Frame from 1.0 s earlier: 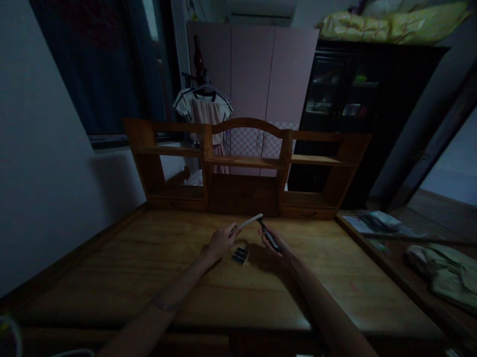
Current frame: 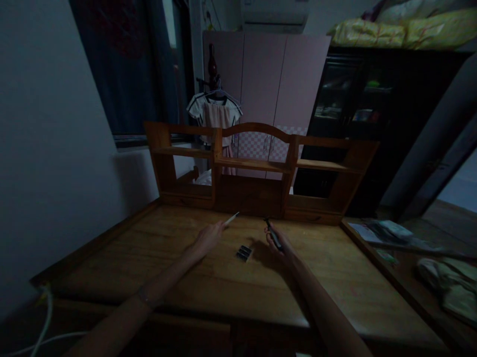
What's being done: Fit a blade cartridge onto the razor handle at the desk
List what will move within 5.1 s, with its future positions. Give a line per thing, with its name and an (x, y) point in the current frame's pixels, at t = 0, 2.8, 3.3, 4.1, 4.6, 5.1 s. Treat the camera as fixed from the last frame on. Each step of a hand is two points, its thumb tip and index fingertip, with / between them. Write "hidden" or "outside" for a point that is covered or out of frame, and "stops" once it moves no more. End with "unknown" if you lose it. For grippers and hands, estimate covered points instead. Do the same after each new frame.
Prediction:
black and silver razor handle: hidden (275, 238) (275, 239) (276, 236) (269, 230) (263, 236)
razor blade cartridge: (245, 249) hidden hidden (252, 223) (255, 233) (253, 235)

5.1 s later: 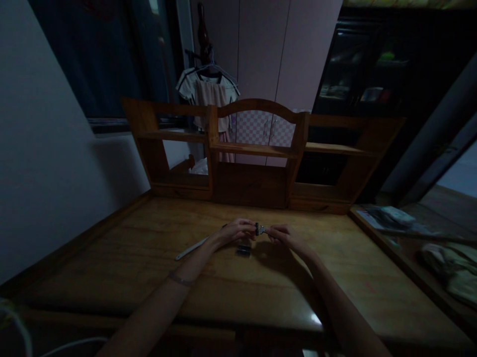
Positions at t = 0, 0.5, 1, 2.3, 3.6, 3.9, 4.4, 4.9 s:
left hand: (256, 229)/(259, 230) (258, 231)/(259, 234) (260, 233)/(258, 235) (258, 230)/(262, 220) stops
right hand: (269, 229)/(273, 242) (269, 232)/(273, 244) (268, 233)/(273, 245) (269, 229)/(274, 243) (267, 231)/(267, 243) (267, 232)/(265, 242) (270, 226)/(266, 234) (269, 227)/(267, 234)

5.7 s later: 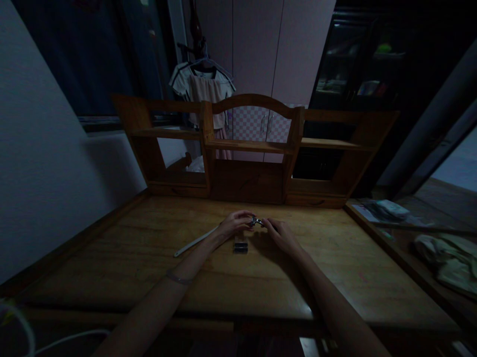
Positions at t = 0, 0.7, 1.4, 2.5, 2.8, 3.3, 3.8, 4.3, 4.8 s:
black and silver razor handle: (262, 223) (262, 224) (262, 225) (266, 222) (277, 220) (283, 227) (285, 228) (282, 225) (279, 225)
razor blade cartridge: (253, 221) (253, 221) (252, 223) (254, 218) (277, 204) (290, 216) (293, 218) (287, 214) (282, 214)
small green protective strip: hidden hidden hidden hidden hidden (258, 220) (260, 221) (270, 259) (269, 292)
left hand: (252, 220)/(255, 216) (252, 220)/(254, 217) (252, 221)/(255, 217) (252, 222)/(255, 215) (253, 218)/(257, 212) (258, 217)/(259, 214) (258, 218)/(258, 217) (259, 258)/(262, 255) (258, 289)/(260, 285)
right hand: (265, 222)/(262, 227) (265, 223)/(262, 228) (265, 222)/(263, 230) (269, 217)/(264, 228) (279, 210)/(274, 226) (277, 217)/(287, 243) (278, 219)/(289, 244) (277, 217)/(286, 240) (276, 218)/(284, 238)

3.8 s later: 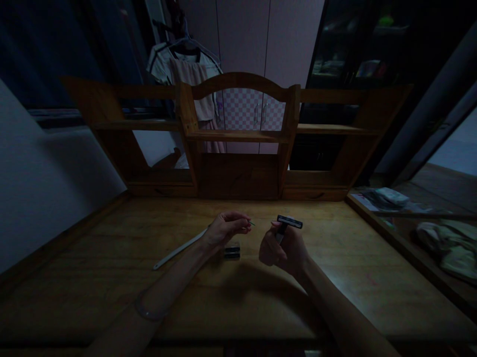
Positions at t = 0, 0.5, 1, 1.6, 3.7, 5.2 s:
black and silver razor handle: (281, 234) (278, 228) (274, 228) (273, 230) (248, 245) (270, 229)
razor blade cartridge: (290, 221) (283, 215) (277, 214) (275, 216) (233, 246) (271, 213)
small green protective strip: (251, 224) (258, 291) outside (215, 242) hidden hidden
left hand: (249, 221)/(249, 219) (242, 288)/(246, 286) outside (213, 242)/(218, 237) (195, 226)/(216, 204) (188, 244)/(184, 242)
right hand: (272, 222)/(286, 254) (271, 219)/(283, 247) (270, 220)/(280, 245) (270, 220)/(279, 243) (248, 236)/(256, 256) (262, 220)/(276, 240)

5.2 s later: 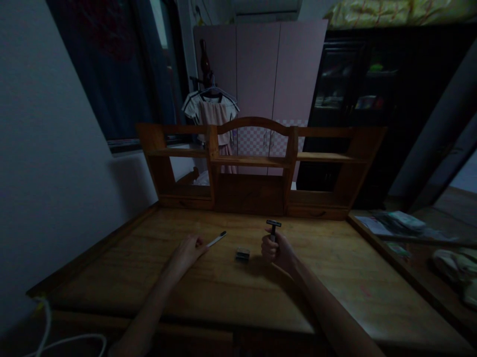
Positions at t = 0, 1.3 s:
white toothbrush with dark bristles: (206, 246) (208, 235)
razor blade cartridge: (274, 223) (257, 221)
left hand: (207, 247)/(203, 246) (215, 236)/(214, 237)
right hand: (266, 228)/(277, 246) (265, 227)/(258, 238)

